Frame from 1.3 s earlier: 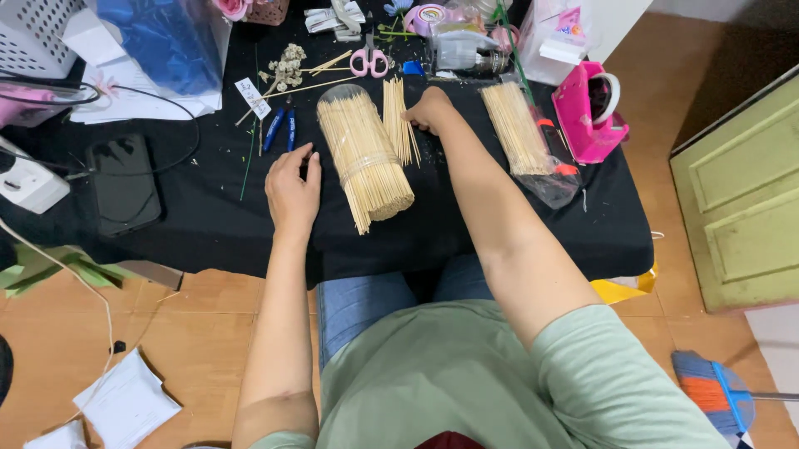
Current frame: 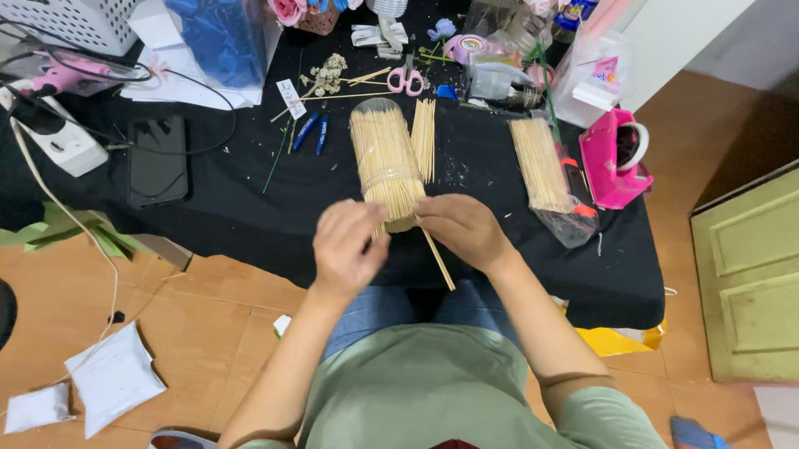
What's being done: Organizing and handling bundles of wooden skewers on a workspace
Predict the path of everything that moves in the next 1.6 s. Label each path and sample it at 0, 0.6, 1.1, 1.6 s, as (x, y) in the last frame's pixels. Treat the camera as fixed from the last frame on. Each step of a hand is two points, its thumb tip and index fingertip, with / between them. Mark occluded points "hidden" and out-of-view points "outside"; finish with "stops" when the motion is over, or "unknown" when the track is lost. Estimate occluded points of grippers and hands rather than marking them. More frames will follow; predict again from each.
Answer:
left hand: (392, 232)/(388, 212) (420, 235)/(428, 226) (425, 224)/(426, 205) (348, 173)/(333, 148)
right hand: (418, 221)/(415, 221) (433, 204)/(430, 199) (464, 199)/(464, 193) (434, 128)/(437, 136)

